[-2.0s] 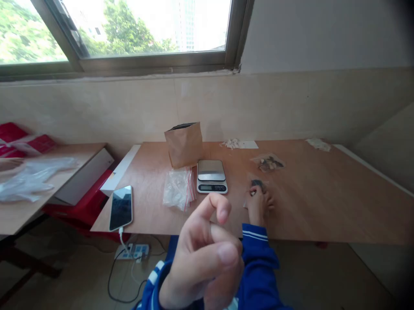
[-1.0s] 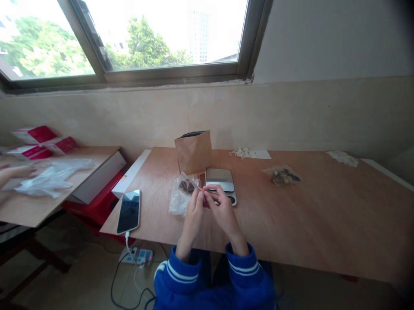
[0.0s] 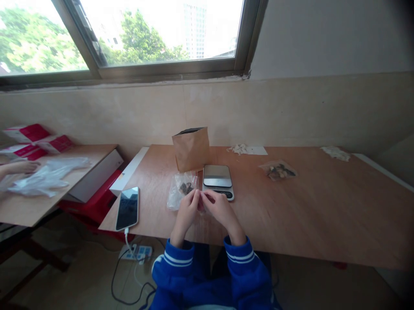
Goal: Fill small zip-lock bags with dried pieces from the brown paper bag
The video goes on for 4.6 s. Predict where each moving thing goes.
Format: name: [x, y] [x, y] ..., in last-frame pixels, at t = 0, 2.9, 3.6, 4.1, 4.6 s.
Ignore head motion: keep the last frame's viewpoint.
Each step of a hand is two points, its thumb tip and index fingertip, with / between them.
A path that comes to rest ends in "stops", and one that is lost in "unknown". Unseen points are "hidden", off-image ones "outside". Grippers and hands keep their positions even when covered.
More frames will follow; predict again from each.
clear zip-lock bag: [190, 192] [195, 179] stops
handful of dried brown pieces: hidden [195, 175] [196, 173] [197, 172] [199, 166]
left hand: [200, 190]/[201, 203] [189, 172]/[195, 171] stops
right hand: [200, 194]/[196, 199] [193, 183]/[192, 177] [193, 178]/[192, 174] [195, 176]/[192, 173] [198, 161]/[199, 157]

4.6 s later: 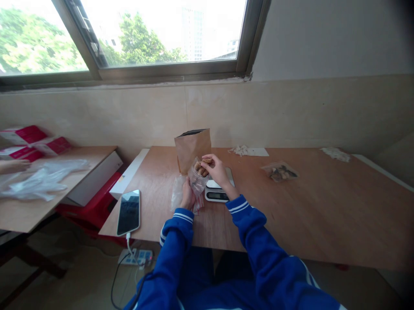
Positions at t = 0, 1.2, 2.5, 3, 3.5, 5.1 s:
brown paper bag: [193, 150] [193, 150] [193, 150] [193, 150] [193, 150] [197, 158]
handful of dried brown pieces: [202, 168] [189, 129] [185, 137] [189, 134] [186, 135] hidden
right hand: [201, 163]/[202, 159] [192, 121]/[191, 120] [178, 144]/[181, 140] [187, 137]/[185, 133] [180, 137]/[181, 139] [190, 143]/[193, 146]

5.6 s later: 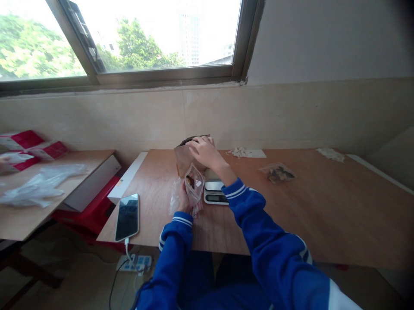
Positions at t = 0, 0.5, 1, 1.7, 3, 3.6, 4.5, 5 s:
pinch of dried brown pieces: [191, 182] [189, 183] [187, 184] [188, 187] [188, 182] [182, 133] [181, 137] hidden

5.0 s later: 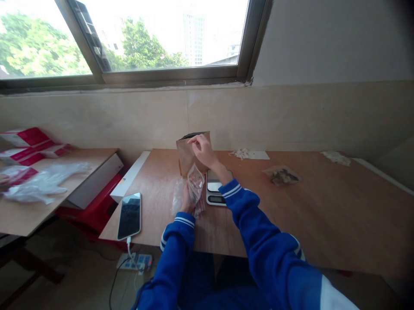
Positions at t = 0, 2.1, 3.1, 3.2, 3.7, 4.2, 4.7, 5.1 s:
clear zip-lock bag: [195, 184] [197, 187] [197, 186] [197, 185] [197, 185] [201, 193] [222, 185] [208, 188]
small dried brown piece: hidden [196, 187] [190, 137] [190, 137] hidden hidden hidden hidden
left hand: [191, 179]/[195, 176] [188, 179]/[197, 178] [191, 178]/[196, 175] [190, 178]/[196, 175] [190, 178]/[196, 175] [194, 179]/[195, 173] [216, 185]/[218, 186] [203, 186]/[204, 188]
right hand: [195, 144]/[187, 144] [198, 197]/[197, 196] [194, 137]/[188, 136] [194, 138]/[189, 135] [192, 135]/[190, 138] [201, 174]/[202, 171] [238, 177]/[233, 176] [217, 190]/[219, 194]

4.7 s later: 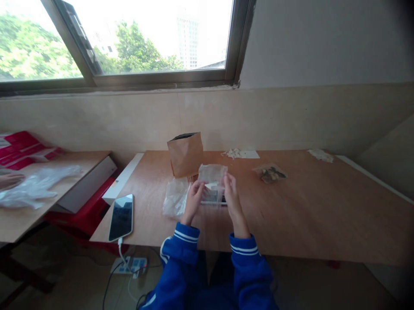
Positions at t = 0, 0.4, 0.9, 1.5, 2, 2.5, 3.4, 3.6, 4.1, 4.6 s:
clear zip-lock bag: [212, 184] [199, 187] [181, 196] stops
clear zip-lock bag: [270, 173] [270, 173] [270, 173] [270, 173] [269, 176] [226, 193] [195, 185] [195, 185] [200, 189] [202, 190]
left hand: [206, 184]/[208, 185] [193, 186]/[194, 187] [168, 193]/[169, 191] [182, 195]/[180, 186] [184, 198]/[183, 191] [211, 193]/[210, 187] [200, 188]/[198, 197] [200, 188]/[199, 197] [205, 189]/[204, 197] [205, 190]/[204, 199]
right hand: [226, 176]/[223, 175] [206, 189]/[209, 193] [223, 190]/[222, 191] [257, 184]/[261, 178] [260, 178]/[268, 175] [229, 186]/[223, 194] [202, 190]/[196, 192] [202, 192]/[197, 193] [207, 191]/[202, 193] [208, 193]/[204, 196]

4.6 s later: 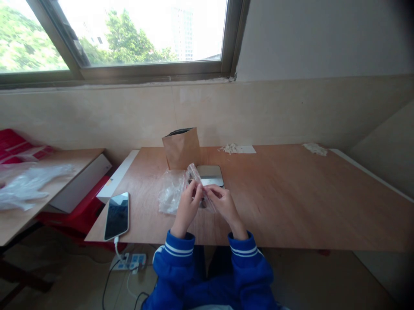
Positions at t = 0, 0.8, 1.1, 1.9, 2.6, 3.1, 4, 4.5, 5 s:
clear zip-lock bag: [198, 186] [202, 186] [203, 185] [202, 186] [203, 186] [202, 186] [206, 183] [195, 181] [188, 180]
left hand: [202, 186]/[201, 195] [204, 185]/[204, 193] [204, 184]/[203, 193] [204, 185]/[204, 194] [204, 186]/[204, 195] [205, 186]/[204, 195] [186, 181]/[197, 183] unknown
right hand: [205, 189]/[201, 192] [208, 187]/[205, 190] [207, 188]/[205, 190] [208, 189]/[206, 192] [208, 189]/[206, 192] [205, 190]/[206, 192] [225, 180]/[229, 187] [201, 172]/[198, 169] [187, 175]/[181, 167]

